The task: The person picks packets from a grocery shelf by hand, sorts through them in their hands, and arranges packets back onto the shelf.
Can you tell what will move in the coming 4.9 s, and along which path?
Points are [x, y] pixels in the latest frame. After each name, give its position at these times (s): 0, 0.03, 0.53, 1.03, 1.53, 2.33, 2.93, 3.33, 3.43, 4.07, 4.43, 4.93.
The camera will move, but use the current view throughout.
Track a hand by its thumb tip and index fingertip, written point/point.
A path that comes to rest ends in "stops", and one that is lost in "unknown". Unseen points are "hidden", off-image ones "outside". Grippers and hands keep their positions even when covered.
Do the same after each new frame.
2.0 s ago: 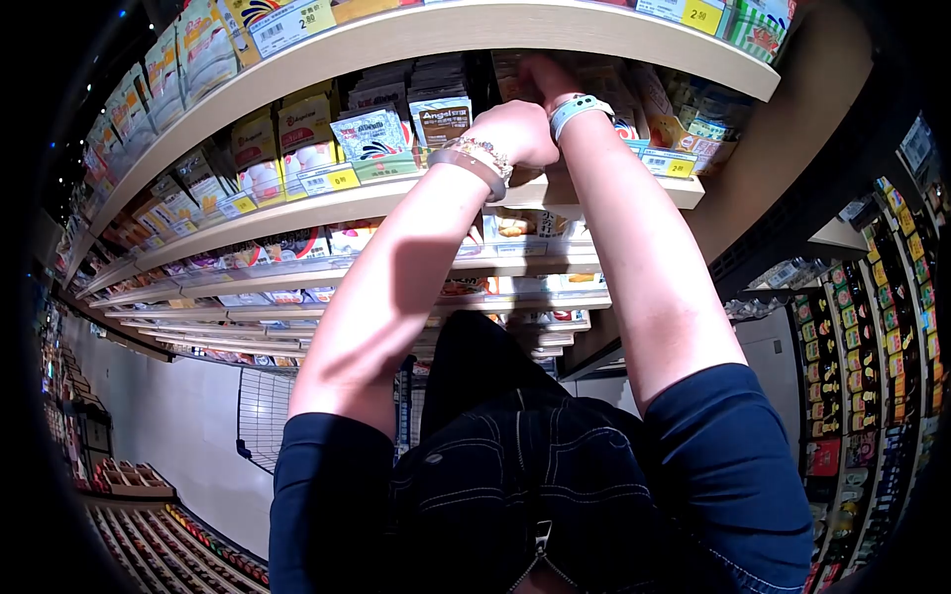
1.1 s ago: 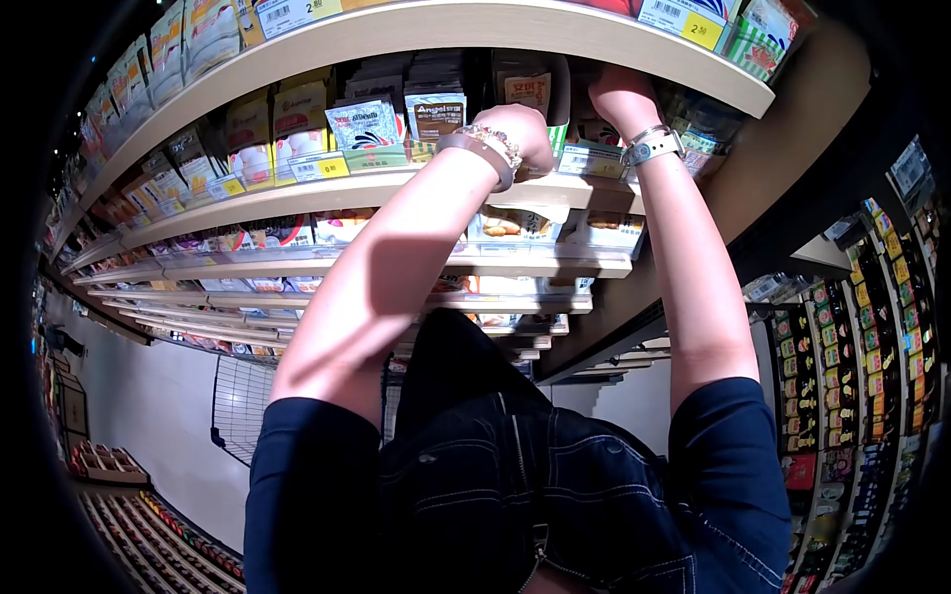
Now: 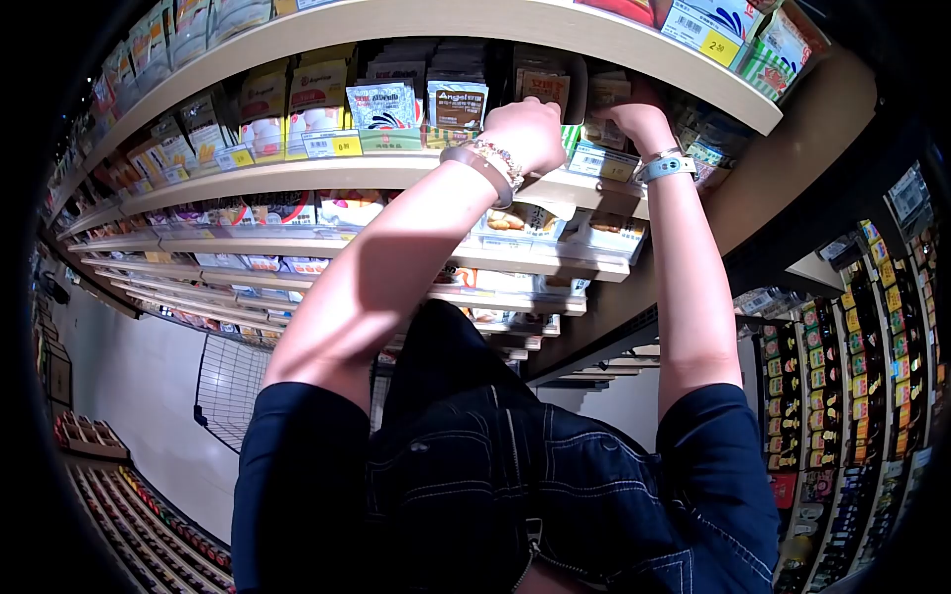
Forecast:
stack of pale yellow yeast packets: [609, 107] [609, 107] [625, 104] [561, 229] [522, 344] [579, 302] [518, 344] [514, 341] [511, 342] [497, 326] [508, 333] [490, 317]
left hand: [557, 154]/[542, 123] [557, 154]/[542, 122] [562, 158]/[551, 112] [487, 216]/[513, 223] [514, 352]/[521, 315] [465, 332]/[461, 277] [475, 360]/[489, 335] [476, 322]/[498, 315] [496, 344]/[505, 323] [476, 325]/[481, 308] [490, 329]/[508, 327] [487, 326]/[492, 308]
right hand: [593, 109]/[613, 84] [596, 105]/[612, 84] [612, 100]/[615, 100] [591, 228]/[585, 204] [539, 347]/[537, 341] [581, 317]/[592, 286] [543, 336]/[533, 297] [530, 343]/[525, 315] [530, 341]/[526, 314] [530, 340]/[539, 322] [525, 332]/[515, 313] [508, 347]/[515, 319]

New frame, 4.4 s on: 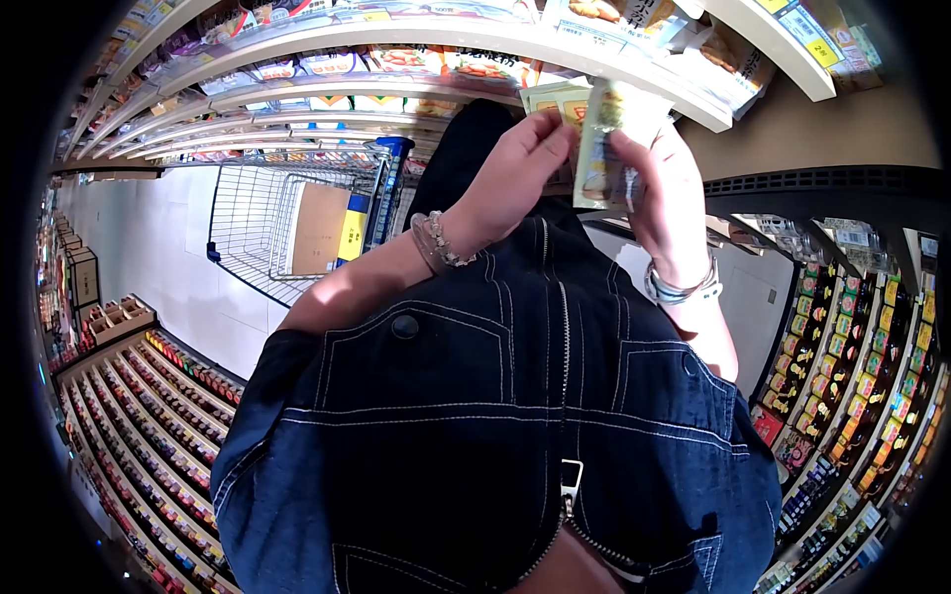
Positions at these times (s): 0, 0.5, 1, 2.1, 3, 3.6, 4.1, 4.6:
stack of pale yellow yeast packets: [590, 134] [567, 104] [576, 148] outside hidden hidden hidden hidden
left hand: [564, 123]/[589, 127] [559, 118]/[570, 96] [551, 146]/[527, 83] outside outside outside outside outside
right hand: [619, 137]/[607, 108] [588, 154]/[609, 113] [568, 202]/[563, 156] [676, 0]/outside unknown

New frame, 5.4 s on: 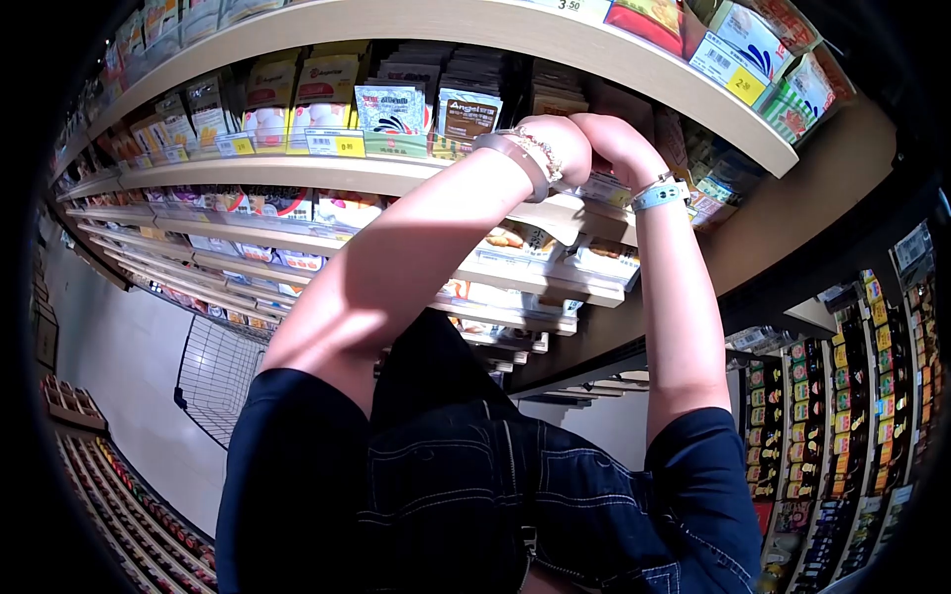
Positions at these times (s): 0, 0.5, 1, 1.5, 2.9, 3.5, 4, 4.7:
small stack of pale yellow yeast packets: hidden hidden [621, 140] [642, 134] [572, 250] [571, 212] [575, 115] [563, 125]
left hand: [572, 175]/[555, 170] [586, 176]/[551, 166] [575, 166]/[547, 162] [586, 145]/[576, 125] [546, 279]/[545, 217] [544, 249]/[520, 159] [529, 233]/[533, 170] [546, 195]/[555, 171]
right hand: [564, 118]/[560, 140] [649, 118]/[643, 101] [604, 145]/[614, 118] [640, 134]/[656, 116] [556, 251]/[589, 180] [561, 230]/[562, 197] [573, 126]/[595, 131] [570, 131]/[583, 110]

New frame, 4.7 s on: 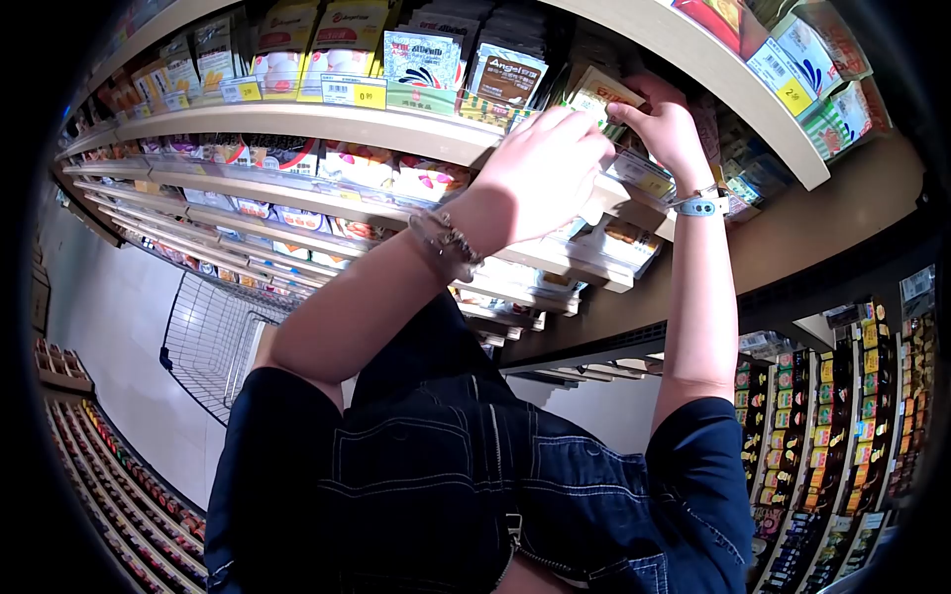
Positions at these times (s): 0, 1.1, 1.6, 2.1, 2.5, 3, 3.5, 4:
left hand: [588, 169]/[600, 146] [601, 153]/[602, 124] [597, 160]/[597, 133] [598, 158]/[604, 122] [600, 154]/[615, 118] [607, 220]/[638, 195] [556, 267]/[586, 241] [547, 268]/[579, 246]
right hand: [610, 107]/[624, 88] [617, 101]/[621, 58] [592, 77]/[595, 53] [620, 112]/[615, 103] [630, 119]/[621, 108] [654, 95]/[649, 78] [667, 132]/[661, 121] [661, 134]/[653, 129]

